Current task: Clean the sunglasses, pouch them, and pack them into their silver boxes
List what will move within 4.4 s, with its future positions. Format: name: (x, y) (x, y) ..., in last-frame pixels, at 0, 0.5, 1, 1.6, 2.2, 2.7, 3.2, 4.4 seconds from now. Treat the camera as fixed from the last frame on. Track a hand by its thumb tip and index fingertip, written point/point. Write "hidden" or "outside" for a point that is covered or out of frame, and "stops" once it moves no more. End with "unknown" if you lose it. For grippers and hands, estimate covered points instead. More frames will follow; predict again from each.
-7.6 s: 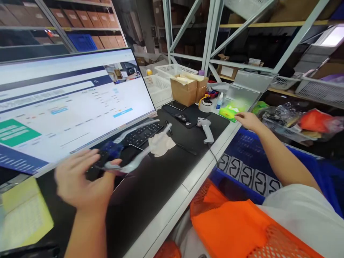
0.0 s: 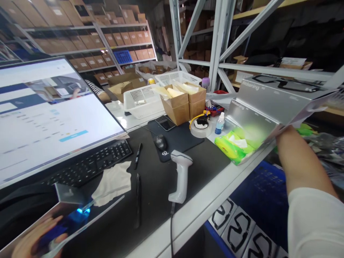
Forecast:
sunglasses with mirrored lens and gray arms: hidden hidden (52, 243) outside outside (78, 239) (84, 231) (56, 225)
white tissue: hidden (341, 97) outside outside (132, 209) (140, 212) (111, 211) hidden

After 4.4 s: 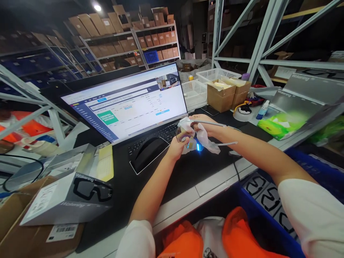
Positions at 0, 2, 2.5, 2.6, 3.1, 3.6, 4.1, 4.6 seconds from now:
sunglasses with mirrored lens and gray arms: (192, 142) hidden hidden (174, 147) (138, 155) (133, 154) (141, 155) (141, 159)
white tissue: hidden hidden outside outside (186, 154) (156, 152) (159, 142) (157, 141)

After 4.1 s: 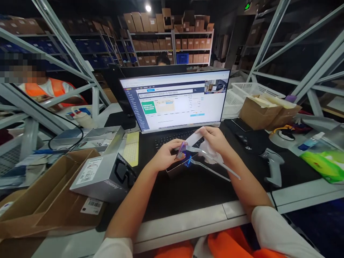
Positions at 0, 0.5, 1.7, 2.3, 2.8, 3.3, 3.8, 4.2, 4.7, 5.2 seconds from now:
sunglasses with mirrored lens and gray arms: (186, 154) (187, 159) (184, 153) (155, 134) (157, 135) (163, 139) (174, 153) (170, 151) (168, 139) (179, 143)
white tissue: (206, 146) (207, 145) (205, 155) (224, 138) (223, 140) (221, 142) (214, 146) (213, 147) (213, 148) (218, 153)
left hand: (187, 156)/(189, 147) (190, 159)/(194, 150) (187, 158)/(189, 149) (157, 134)/(155, 125) (164, 136)/(161, 129) (169, 139)/(164, 129) (175, 148)/(172, 136) (172, 153)/(171, 140) (167, 136)/(166, 130) (182, 145)/(177, 137)
right hand: (199, 129)/(195, 135) (206, 124)/(199, 128) (190, 143)/(192, 146) (216, 125)/(215, 129) (215, 130)/(216, 129) (210, 131)/(210, 131) (204, 135)/(202, 136) unknown

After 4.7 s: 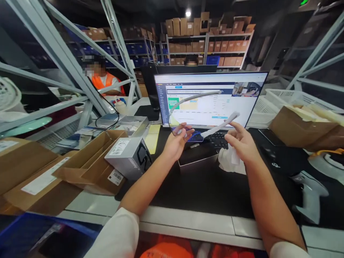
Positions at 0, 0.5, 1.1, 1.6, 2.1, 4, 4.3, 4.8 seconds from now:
sunglasses with mirrored lens and gray arms: (187, 133) (197, 139) (192, 136) (212, 163) (170, 130) (184, 130) (191, 138) (180, 144)
white tissue: (232, 153) (237, 159) (236, 163) (221, 148) (186, 131) hidden (234, 163) (223, 151)
left hand: (187, 129)/(187, 125) (199, 141)/(196, 134) (193, 134)/(192, 131) (212, 162)/(212, 153) (168, 124)/(178, 124) (185, 133)/(183, 124) (188, 137)/(188, 130) (182, 143)/(186, 133)
right hand: (223, 135)/(221, 126) (223, 145)/(218, 130) (219, 141)/(210, 138) (222, 132)/(222, 127) (203, 153)/(196, 148) unknown

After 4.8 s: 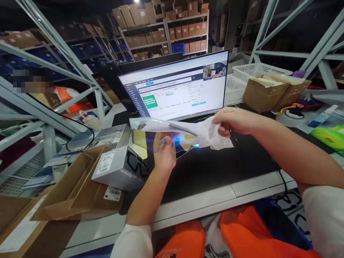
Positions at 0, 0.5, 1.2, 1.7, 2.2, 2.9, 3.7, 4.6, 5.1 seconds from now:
sunglasses with mirrored lens and gray arms: (167, 138) (178, 140) (178, 130) (184, 134) (180, 129) (193, 145) (183, 134) (190, 140) (195, 144)
white tissue: (207, 133) (213, 147) (196, 153) (201, 142) (199, 133) (195, 131) (195, 133) (188, 129) (191, 133)
left hand: (168, 136)/(169, 127) (178, 137)/(182, 129) (180, 132)/(176, 128) (187, 134)/(182, 130) (185, 133)/(176, 129) (195, 142)/(185, 146) (189, 137)/(178, 131) (190, 139)/(181, 135) (194, 141)/(185, 140)
right hand: (213, 121)/(225, 128) (219, 142)/(231, 147) (202, 142)/(206, 147) (200, 132)/(205, 141) (201, 124)/(206, 130) (193, 140)/(201, 146) (194, 135)/(204, 141) (197, 129)/(200, 136) (192, 145)/(195, 150)

